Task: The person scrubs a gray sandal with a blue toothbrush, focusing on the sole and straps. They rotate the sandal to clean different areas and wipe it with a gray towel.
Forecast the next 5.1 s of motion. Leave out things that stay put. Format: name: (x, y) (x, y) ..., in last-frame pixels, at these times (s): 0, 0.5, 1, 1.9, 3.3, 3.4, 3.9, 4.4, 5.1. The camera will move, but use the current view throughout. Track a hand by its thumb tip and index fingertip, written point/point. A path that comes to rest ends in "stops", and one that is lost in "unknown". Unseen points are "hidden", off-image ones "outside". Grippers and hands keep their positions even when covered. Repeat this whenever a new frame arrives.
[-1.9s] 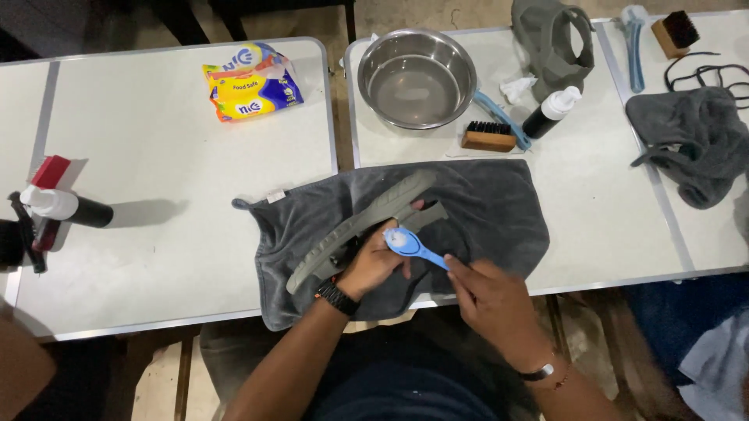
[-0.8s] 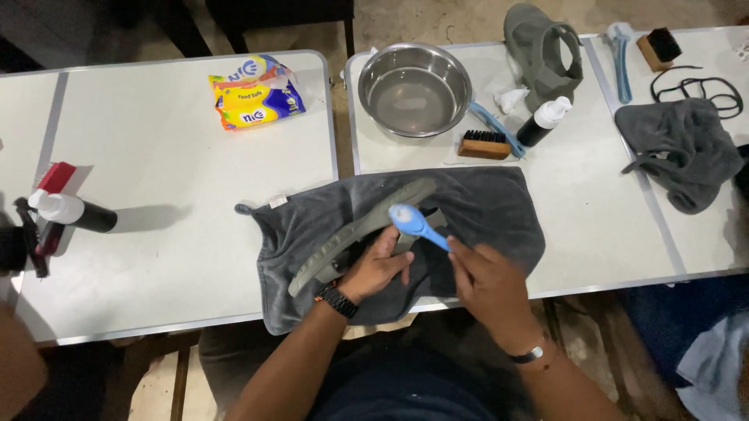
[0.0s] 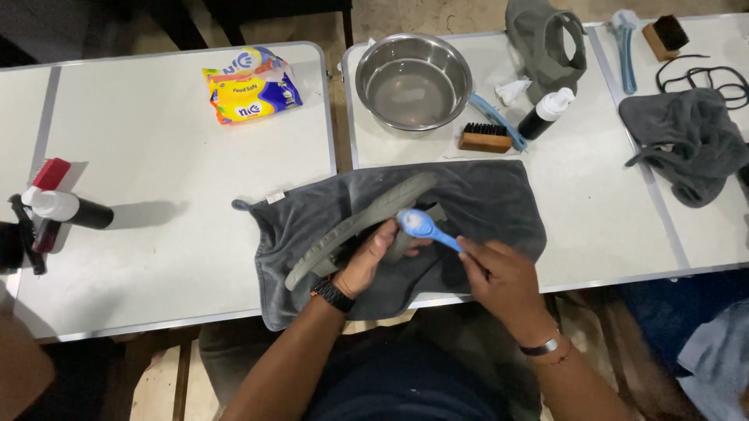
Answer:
blue scrub brush with white bristles: (445, 237) (438, 253) (442, 244) (450, 241) (436, 265) (439, 256) (431, 272) (451, 265) (457, 254)
left hand: (379, 233)/(414, 211) (385, 230)/(408, 211) (378, 234)/(396, 216) (391, 232)/(409, 209) (386, 240)/(412, 211) (386, 235)/(406, 210) (389, 237)/(405, 210) (405, 245)/(413, 223) (407, 243)/(412, 219)
right hand: (462, 256)/(456, 243) (457, 265)/(449, 255) (462, 257)/(455, 246) (464, 252)/(461, 240) (450, 271)/(445, 267) (453, 263)/(448, 258) (443, 275)/(441, 273) (460, 272)/(460, 261) (462, 267)/(465, 254)

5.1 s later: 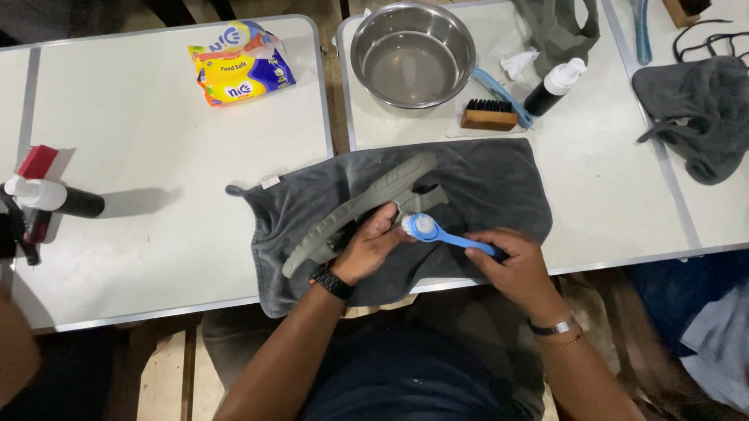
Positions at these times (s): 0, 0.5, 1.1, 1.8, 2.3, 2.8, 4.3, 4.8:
blue scrub brush with white bristles: (458, 240) (454, 242) (452, 235) (448, 236) (455, 232) (454, 233) (469, 210) (452, 217)
left hand: (407, 228)/(411, 203) (406, 228)/(414, 206) (408, 227)/(410, 202) (410, 229)/(416, 199) (407, 230)/(412, 199) (407, 229)/(408, 198) (388, 228)/(385, 193) (391, 228)/(389, 192)
right hand: (463, 253)/(466, 239) (461, 251)/(460, 240) (468, 242)/(462, 232) (470, 236)/(461, 229) (474, 232)/(469, 229) (472, 233)/(469, 233) (484, 221)/(475, 236) (467, 225)/(466, 244)

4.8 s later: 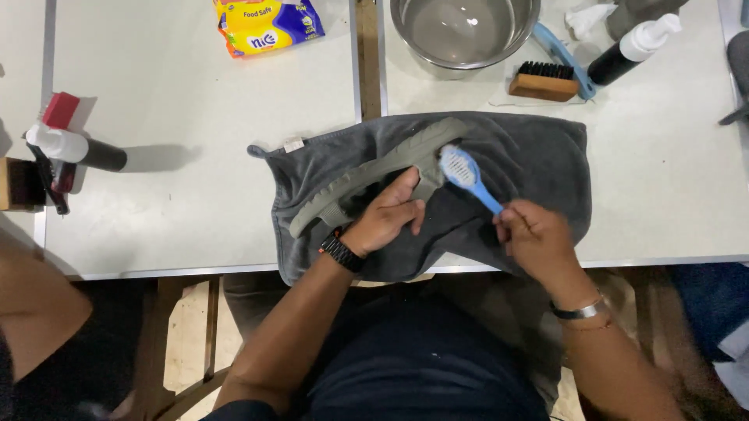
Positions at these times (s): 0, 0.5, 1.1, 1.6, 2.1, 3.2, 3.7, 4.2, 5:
blue scrub brush with white bristles: (487, 199) (471, 214) (480, 218) (454, 187) (471, 216) (457, 205) (457, 211) (470, 231) (512, 231)
left hand: (418, 204)/(419, 165) (423, 205)/(428, 160) (418, 208)/(424, 171) (420, 209)/(431, 168) (427, 209)/(446, 178) (425, 207)/(440, 168) (426, 212)/(437, 168) (423, 218)/(431, 162) (431, 202)/(438, 176)
right hand: (503, 209)/(499, 229) (490, 222)/(484, 244) (500, 227)/(492, 248) (470, 195)/(460, 213) (485, 224)/(478, 242) (466, 213)/(460, 229) (465, 213)/(458, 229) (482, 236)/(480, 256) (530, 239)/(523, 262)

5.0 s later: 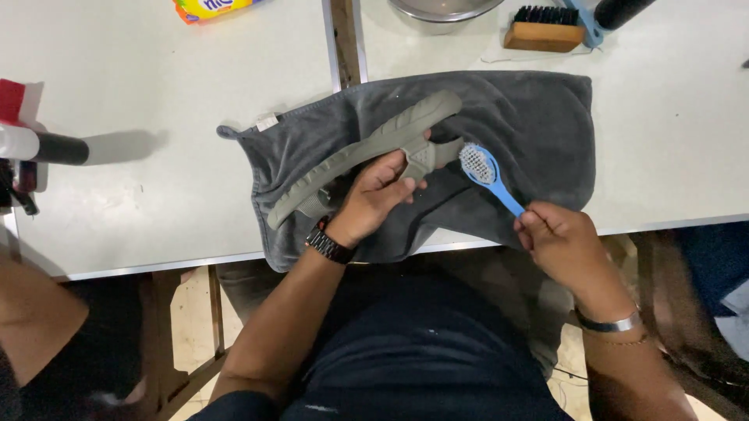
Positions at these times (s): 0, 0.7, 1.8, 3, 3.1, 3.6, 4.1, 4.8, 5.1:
blue scrub brush with white bristles: (509, 201) (470, 212) (462, 185) (443, 207) (441, 213) (440, 227) (444, 217) (451, 198) (450, 197)
left hand: (419, 178)/(425, 148) (418, 165)/(404, 139) (435, 153)/(409, 132) (433, 157)/(423, 143) (430, 162)/(427, 153) (426, 172)/(422, 165) (419, 170)/(416, 171) (416, 169)/(413, 167) (418, 167)/(410, 151)
right hand: (528, 209)/(520, 234) (486, 224)/(480, 206) (480, 201)/(466, 189) (453, 218)/(450, 209) (454, 222)/(447, 213) (449, 236)/(445, 229) (457, 223)/(451, 214) (467, 209)/(460, 195) (464, 210)/(457, 196)

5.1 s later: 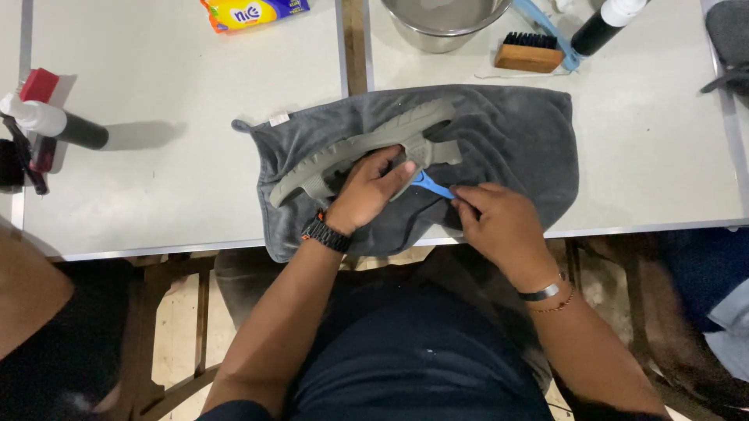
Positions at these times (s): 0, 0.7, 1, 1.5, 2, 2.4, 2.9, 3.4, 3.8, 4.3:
left hand: (415, 158)/(407, 151) (415, 156)/(405, 148) (410, 165)/(406, 152) (408, 168)/(406, 157) (409, 164)/(404, 155) (407, 166)/(407, 160) (407, 162)/(406, 157) (410, 164)/(409, 158) (408, 163)/(408, 156) (362, 193)/(373, 164)
right hand: (457, 203)/(450, 191) (450, 208)/(444, 199) (448, 203)/(446, 195) (448, 210)/(450, 202) (450, 209)/(448, 206) (457, 204)/(454, 197) (454, 208)/(445, 198) (449, 212)/(440, 201) (459, 201)/(454, 189) (453, 195)/(455, 190)

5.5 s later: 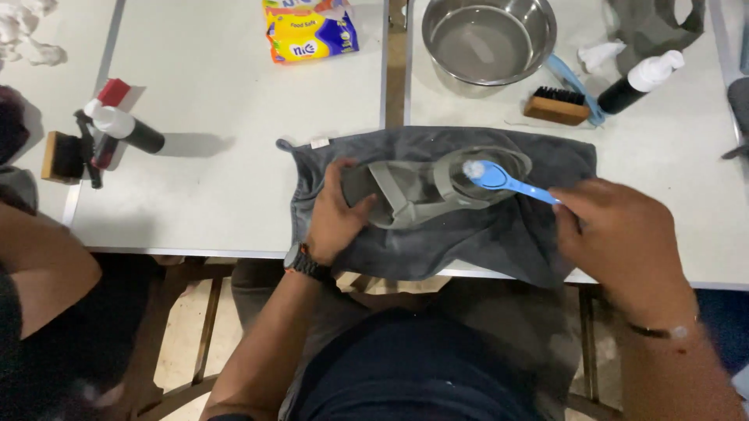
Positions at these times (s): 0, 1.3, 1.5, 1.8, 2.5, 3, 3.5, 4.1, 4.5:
blue scrub brush with white bristles: (534, 192) (475, 173) (452, 180) (467, 172) (458, 173) (455, 175) stops
left hand: (372, 198)/(354, 165) (365, 197)/(363, 166) (366, 197)/(363, 165) (366, 198)/(363, 166) (365, 198)/(363, 165) (366, 199)/(362, 166) (366, 199)/(362, 166) (376, 203)/(364, 166) (391, 211)/(366, 162)
right hand: (566, 209)/(546, 198) (489, 183)/(500, 183) (461, 189)/(468, 193) (481, 184)/(491, 186) (472, 182)/(479, 186) (469, 181)/(477, 184) (462, 180)/(469, 191) (468, 174)/(467, 188) (470, 164)/(474, 184)

